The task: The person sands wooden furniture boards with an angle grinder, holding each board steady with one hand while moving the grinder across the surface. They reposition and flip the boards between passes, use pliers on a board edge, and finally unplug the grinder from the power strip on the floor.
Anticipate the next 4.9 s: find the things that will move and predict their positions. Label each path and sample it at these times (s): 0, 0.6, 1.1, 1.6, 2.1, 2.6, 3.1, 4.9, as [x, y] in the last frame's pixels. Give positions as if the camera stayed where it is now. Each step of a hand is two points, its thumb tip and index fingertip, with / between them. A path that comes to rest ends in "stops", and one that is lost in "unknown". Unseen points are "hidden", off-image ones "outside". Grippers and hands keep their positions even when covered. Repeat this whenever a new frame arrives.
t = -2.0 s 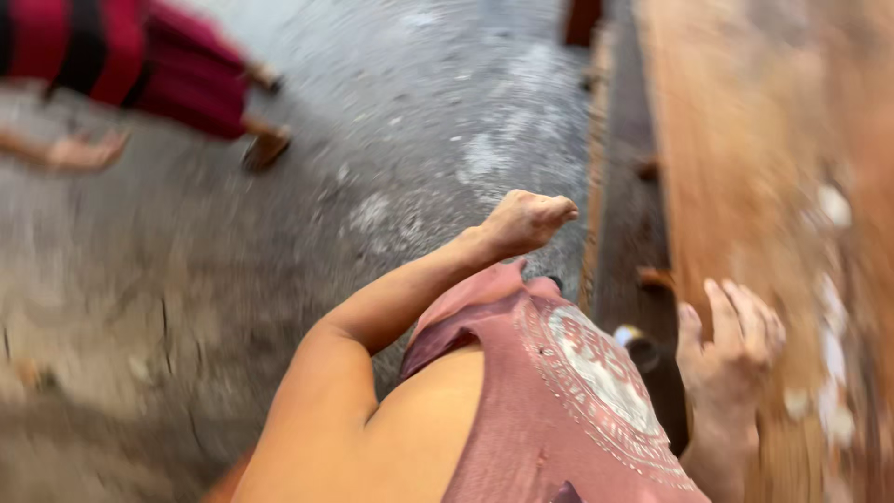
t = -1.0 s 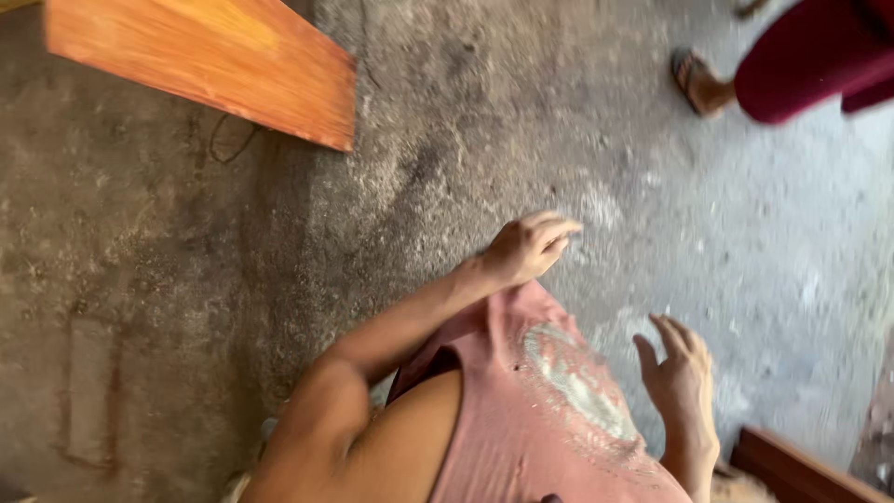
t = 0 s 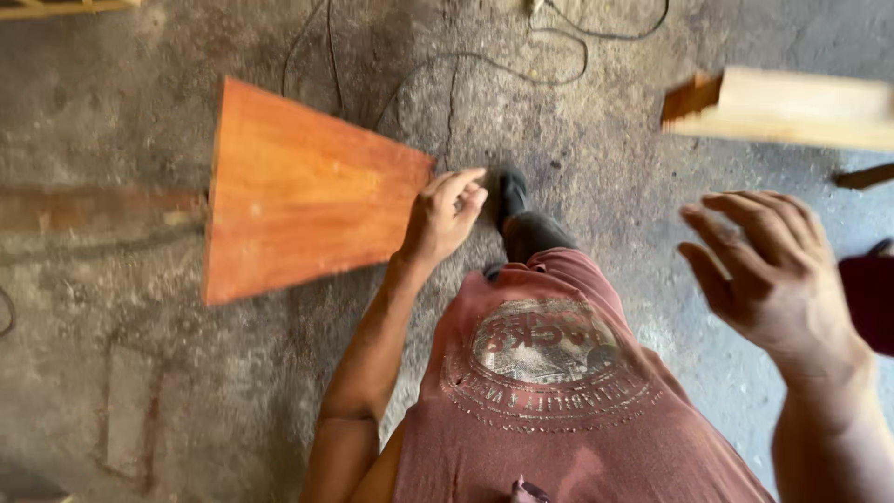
black power cord with plug: [629, 34] [629, 34] [629, 34] [629, 34] [629, 34] outside outside [531, 384]
left hand: [481, 196]/[480, 174] outside outside outside outside outside outside [643, 469]/[644, 462]
right hand: [674, 249]/[684, 213] outside outside outside outside outside outside outside

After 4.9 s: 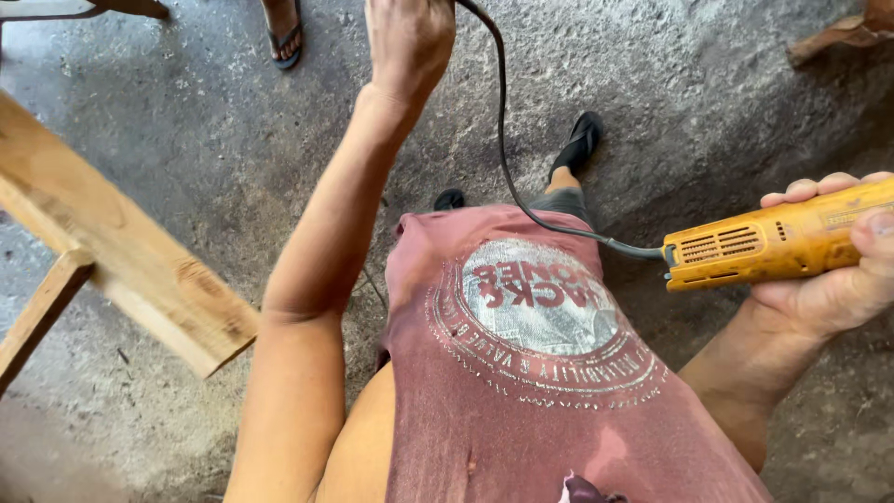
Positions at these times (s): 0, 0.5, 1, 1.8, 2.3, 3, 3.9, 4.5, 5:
yellow angle grinder: [810, 235] outside outside [479, 243] [483, 319] [473, 218] outside outside outside
white power strip: [330, 302] [330, 302] [330, 302] hidden hidden [342, 233] [470, 144] stops
black power cord with plug: [503, 126] hidden hidden [469, 241] [504, 235] [504, 87] [504, 87] [504, 87] [510, 11]
right hand: [865, 225]/[855, 206] outside outside [505, 262]/[492, 253] [418, 297]/[407, 284] [374, 268]/[361, 275] [529, 203]/[521, 194] outside/[560, 13] [589, 58]/[596, 65]

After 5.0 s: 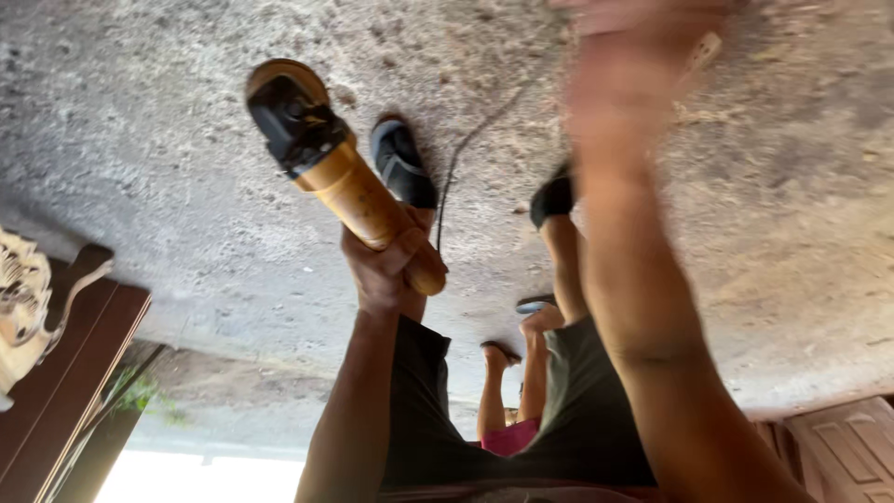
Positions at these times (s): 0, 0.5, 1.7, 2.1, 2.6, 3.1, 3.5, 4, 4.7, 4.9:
yellow angle grinder: [339, 179] [451, 172] [479, 166] [495, 160] [546, 172] [557, 181] [549, 210] hidden hidden hidden
black power cord with plug: [482, 126] [584, 199] [586, 185] [587, 180] [596, 135] [595, 125] hidden hidden hidden hidden
left hand: [414, 233]/[397, 206] [502, 240]/[478, 202] [522, 245]/[498, 201] [532, 238]/[509, 194] [561, 256]/[550, 203] [566, 264]/[550, 211] [573, 308]/[539, 241] unknown
right hand: outside [706, 103]/[700, 125] [658, 70]/[674, 89] [674, 79]/[686, 91] [669, 85]/[676, 74] [655, 84]/[663, 72] [605, 233]/[598, 174] unknown

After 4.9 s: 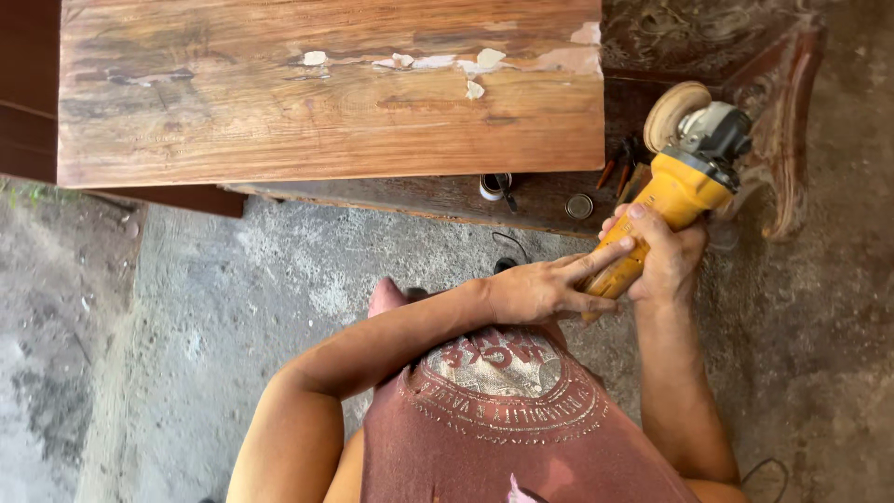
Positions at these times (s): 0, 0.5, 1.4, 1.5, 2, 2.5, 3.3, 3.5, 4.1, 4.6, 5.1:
yellow angle grinder: [668, 200] [572, 138] [544, 136] [556, 132] [557, 130] [562, 128] [523, 169] [533, 171] [461, 182] [557, 194] [420, 179]
left hand: [559, 333]/[618, 311] [549, 268]/[574, 242] [447, 191]/[446, 148] [446, 191]/[446, 149] [447, 185]/[445, 143] [440, 184]/[439, 140] [403, 187]/[398, 147] [390, 189]/[381, 153] [343, 200]/[319, 159] stops
right hand: [639, 206]/[638, 199] [546, 147]/[561, 135] [518, 149]/[530, 134] [528, 145]/[540, 133] [526, 142]/[540, 127] [535, 139]/[546, 130] [501, 182]/[515, 166] [504, 181]/[518, 164] [435, 200]/[450, 174] [526, 200]/[542, 186] [401, 199]/[414, 172]

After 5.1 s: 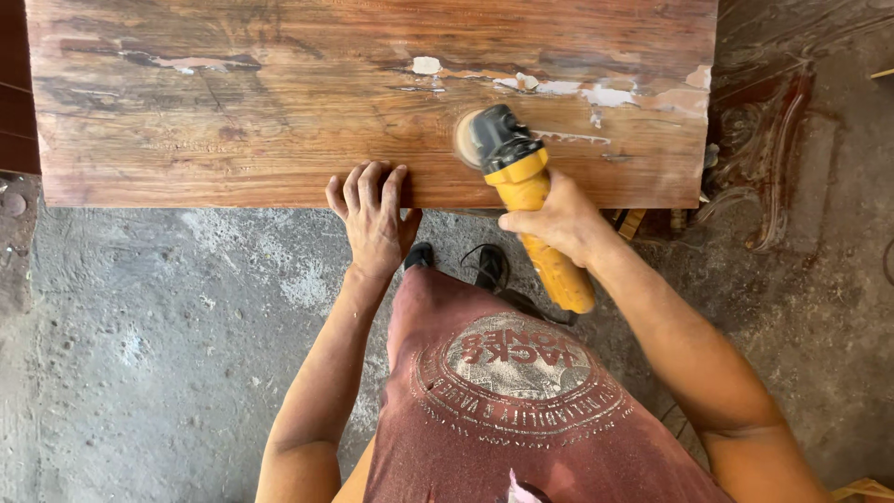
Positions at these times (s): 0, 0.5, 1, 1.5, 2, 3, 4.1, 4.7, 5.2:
yellow angle grinder: [528, 203] [563, 175] [562, 151] [603, 157] [448, 144] [492, 136] [423, 114] [246, 135] [163, 118]
wooden board with white filler patches: [377, 81] [377, 81] [377, 81] [379, 78] [406, 86] [398, 87] [414, 73] [397, 65] [354, 45]
left hand: [411, 209]/[401, 166] [413, 208]/[403, 166] [415, 208]/[404, 166] [408, 204]/[400, 163] [371, 211]/[351, 161] [375, 206]/[360, 162] [123, 176]/[88, 177] [49, 230]/[108, 174] [49, 233]/[121, 177]
right hand: [509, 223]/[516, 192] [539, 186]/[547, 167] [538, 165]/[545, 148] [573, 163]/[579, 148] [430, 163]/[436, 138] [459, 145]/[471, 130] [388, 126]/[401, 107] [230, 168]/[233, 131] [156, 158]/[152, 119]

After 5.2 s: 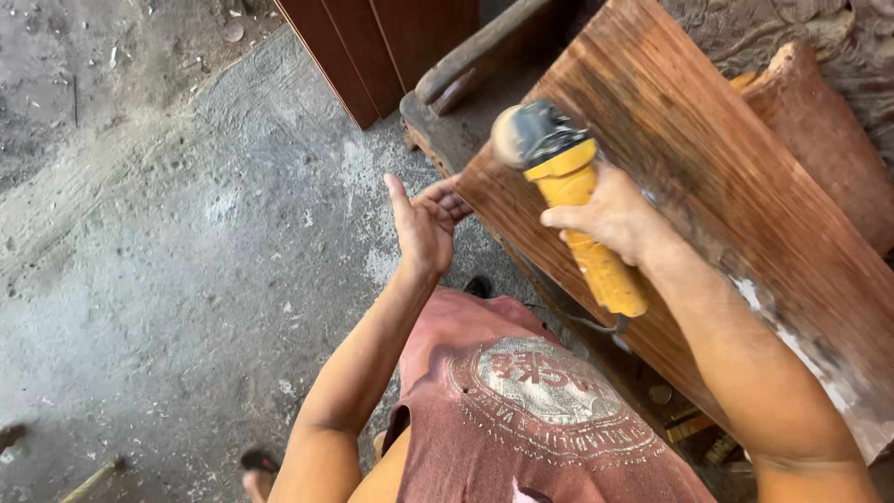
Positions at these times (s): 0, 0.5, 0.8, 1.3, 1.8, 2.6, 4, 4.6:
yellow angle grinder: [573, 198] [665, 98] [602, 225] [726, 369] [787, 484] [743, 373] [826, 501] outside
wooden board with white filler patches: [698, 231] [698, 219] [700, 246] [698, 271] [734, 304] [724, 289] [675, 264] [746, 320]
left hand: [388, 177]/[467, 179] [394, 175]/[465, 191] [412, 153]/[455, 178] [440, 155]/[450, 170] [584, 326]/[599, 284] [620, 329]/[646, 320] [600, 326]/[627, 313] [665, 324]/[701, 316]
right hand: [546, 220]/[553, 184] [630, 104]/[639, 87] [577, 236]/[594, 204] [702, 360]/[713, 350] [770, 464]/[772, 461] [720, 375]/[732, 357] [809, 484]/[813, 479] outside

